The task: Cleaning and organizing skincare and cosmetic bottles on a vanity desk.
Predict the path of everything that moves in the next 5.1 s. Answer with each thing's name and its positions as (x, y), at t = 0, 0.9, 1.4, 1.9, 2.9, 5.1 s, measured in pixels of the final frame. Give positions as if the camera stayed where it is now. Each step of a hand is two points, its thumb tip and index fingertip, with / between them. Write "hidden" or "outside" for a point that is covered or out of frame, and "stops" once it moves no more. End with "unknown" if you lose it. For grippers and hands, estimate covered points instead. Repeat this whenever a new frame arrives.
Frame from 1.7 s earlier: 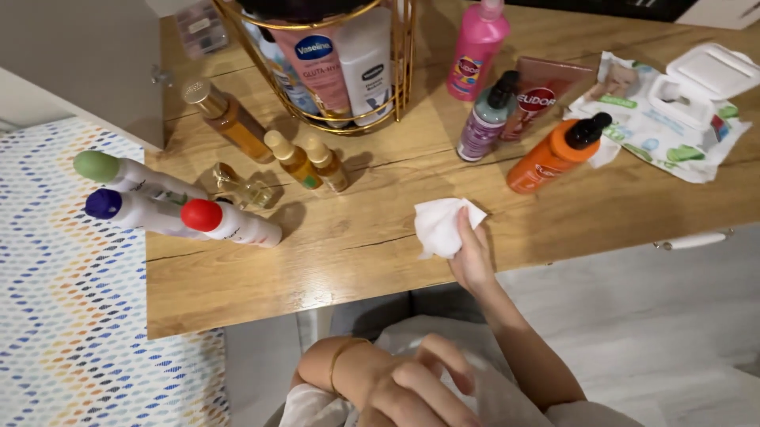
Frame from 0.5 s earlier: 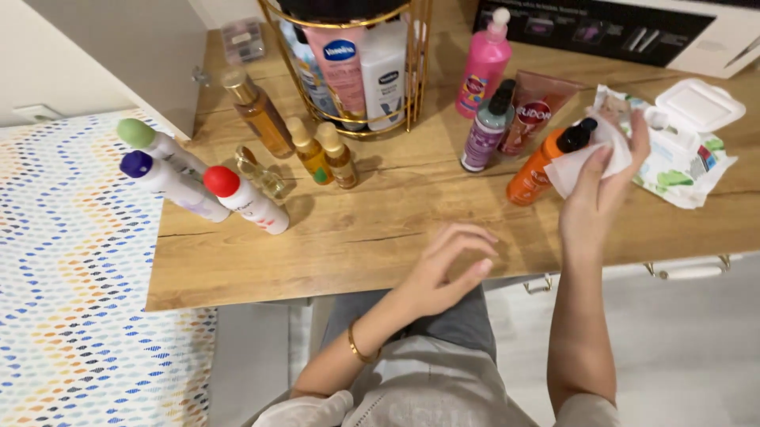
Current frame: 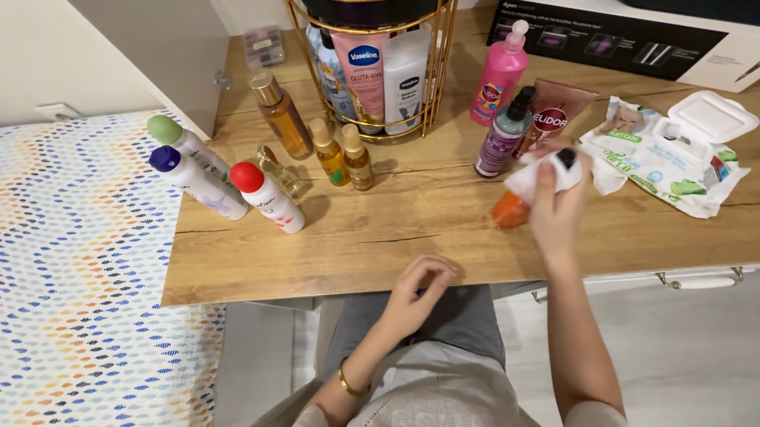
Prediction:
white wet wipe: (537, 177) (451, 226) (444, 220) (456, 216) (454, 254) (451, 256)
orange spray bottle with black nozzle: (524, 198) (452, 229) (443, 237) (441, 239) (442, 227) hidden
left hand: (448, 278)/(451, 274) (437, 251)/(425, 222) (443, 252)/(428, 231) (451, 252)/(427, 234) (432, 246)/(418, 224) unknown
right hand: (545, 164)/(551, 150) (451, 220)/(454, 201) (447, 214)/(454, 200) (465, 204)/(452, 208) (444, 250)/(433, 229) (483, 245)/(457, 237)

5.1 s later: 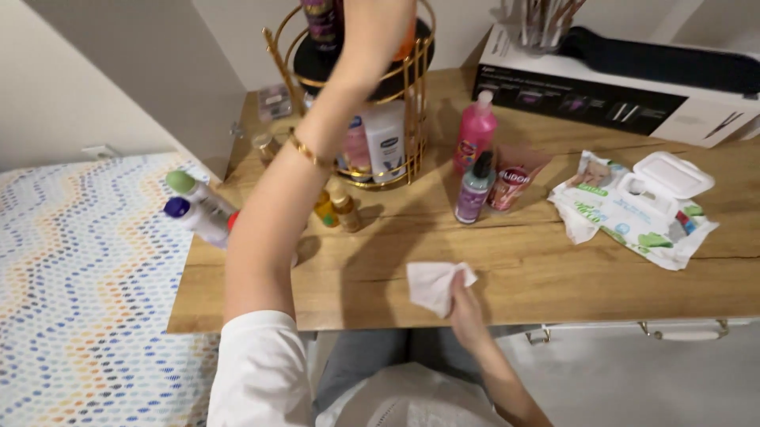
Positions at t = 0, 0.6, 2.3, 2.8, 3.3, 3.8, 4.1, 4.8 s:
white wet wipe: (436, 285) (426, 288) (429, 289) (430, 287) (430, 287) (446, 277) (463, 268) (548, 266)
teal spray bottle with purple label: (474, 190) (474, 190) (474, 190) (474, 190) (474, 190) (474, 190) (474, 190) (475, 239)
dark purple Bioblas bottle: (321, 21) (321, 21) (313, 16) (317, 6) hidden hidden hidden hidden
right hand: (465, 276)/(443, 266) (456, 274)/(432, 269) (453, 277)/(435, 274) (454, 273)/(432, 272) (454, 274)/(434, 272) (476, 264)/(445, 255) (503, 260)/(467, 245) (592, 280)/(568, 243)

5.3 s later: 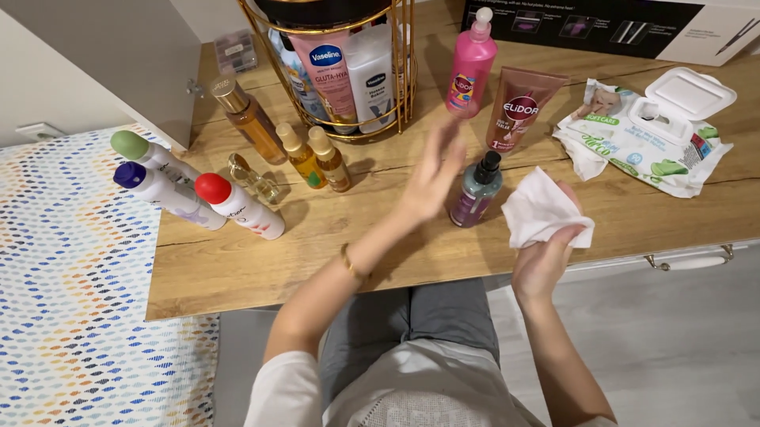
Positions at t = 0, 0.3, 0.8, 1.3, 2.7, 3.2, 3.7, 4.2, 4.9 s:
white wet wipe: (543, 212) (548, 213) (541, 212) (537, 236) (449, 250) (425, 262) (438, 267) (440, 251) (422, 251)
pink bottle with white cap: (470, 66) (478, 64) (453, 94) (401, 186) (415, 253) (412, 240) (405, 248) (405, 252) (374, 286)
left hand: (469, 152)/(464, 110) (483, 82)/(447, 44) (473, 111)/(438, 76) (418, 207)/(392, 164) (410, 288)/(403, 197) (357, 244)/(382, 191) (387, 278)/(371, 229) (432, 262)/(390, 223) (386, 294)/(356, 259)
right hand: (585, 228)/(565, 184) (588, 228)/(571, 185) (579, 222)/(558, 184) (565, 260)/(565, 207) (456, 247)/(426, 210) (444, 246)/(417, 225) (445, 261)/(424, 230) (435, 251)/(415, 230) (423, 251)/(399, 239)

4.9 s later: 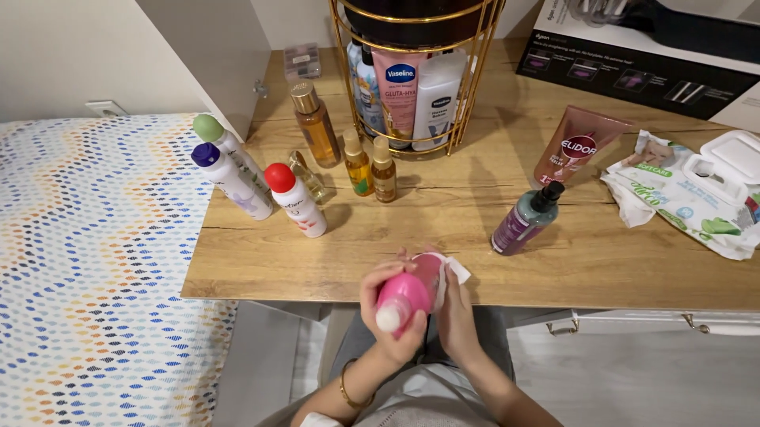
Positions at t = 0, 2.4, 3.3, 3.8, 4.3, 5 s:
white wet wipe: (451, 270) (595, 262) (487, 253) (476, 266) (472, 264) (465, 297)
pink bottle with white cap: (405, 297) hidden hidden hidden hidden outside
teal spray bottle with purple label: (525, 219) (525, 219) (492, 234) (465, 255) (452, 265) (445, 286)
right hand: (454, 270)/(429, 255) (631, 273)/(610, 245) (479, 245)/(486, 221) (461, 257)/(468, 231) (481, 251)/(460, 239) (441, 297)/(443, 261)

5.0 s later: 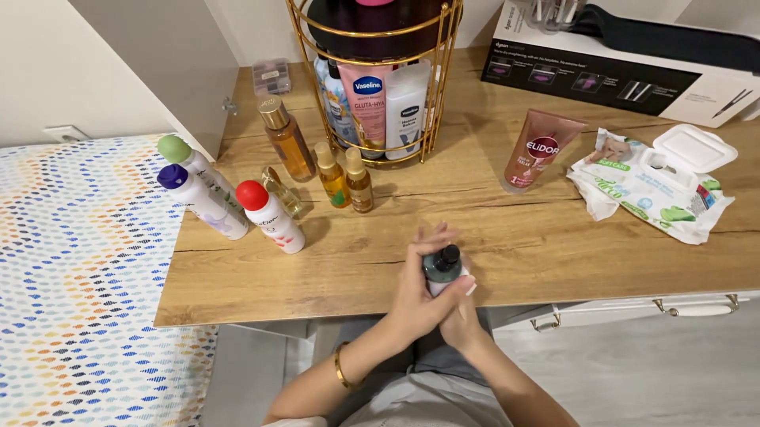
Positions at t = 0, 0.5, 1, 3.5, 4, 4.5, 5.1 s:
white wet wipe: (461, 282) (450, 275) (456, 277) (477, 257) (477, 256) (477, 258) (492, 254)
teal spray bottle with purple label: (442, 269) (426, 314) (431, 328) hidden outside outside outside
left hand: (470, 280)/(446, 248) (451, 328)/(429, 299) (463, 388)/(437, 350) unknown
right hand: (438, 284)/(436, 250) (450, 280)/(419, 267) (455, 273)/(428, 279) (495, 239)/(464, 254) (492, 238)/(461, 255) (493, 240)/(461, 256) (522, 243)/(491, 235)

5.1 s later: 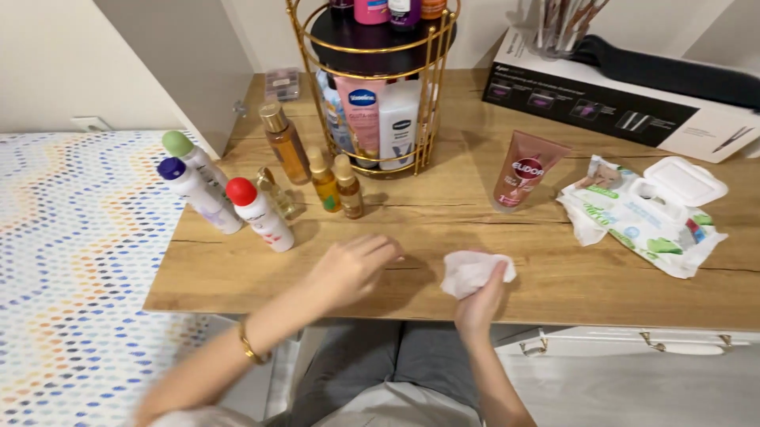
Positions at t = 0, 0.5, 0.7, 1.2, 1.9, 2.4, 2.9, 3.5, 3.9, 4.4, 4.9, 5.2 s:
white wet wipe: (474, 272) (479, 268) (477, 267) (483, 271) (434, 257) (452, 262) (448, 273) (434, 295) (426, 297) (432, 310) (436, 291) (438, 283)
rose-brown Elidor tube: (526, 170) (526, 170) (528, 167) (411, 232) (425, 248) (419, 253) (428, 264) (405, 266) (396, 280) (398, 325) (401, 288) (404, 293)
left hand: (387, 268)/(400, 254) (502, 203)/(477, 163) (543, 170)/(508, 139) (421, 225)/(421, 210) (408, 269)/(415, 238) (409, 267)/(412, 243) (414, 287)/(420, 259) (390, 259)/(380, 229) (422, 325)/(398, 243) (422, 370)/(402, 278) (414, 318)/(380, 259) (435, 317)/(385, 256)
right hand: (503, 264)/(475, 253) (518, 260)/(488, 236) (520, 261)/(490, 238) (522, 276)/(501, 241) (409, 248)/(481, 215) (441, 249)/(464, 215) (423, 265)/(465, 224) (445, 270)/(418, 249) (456, 299)/(416, 234) (429, 308)/(398, 269) (450, 295)/(406, 250) (446, 275)/(399, 262)

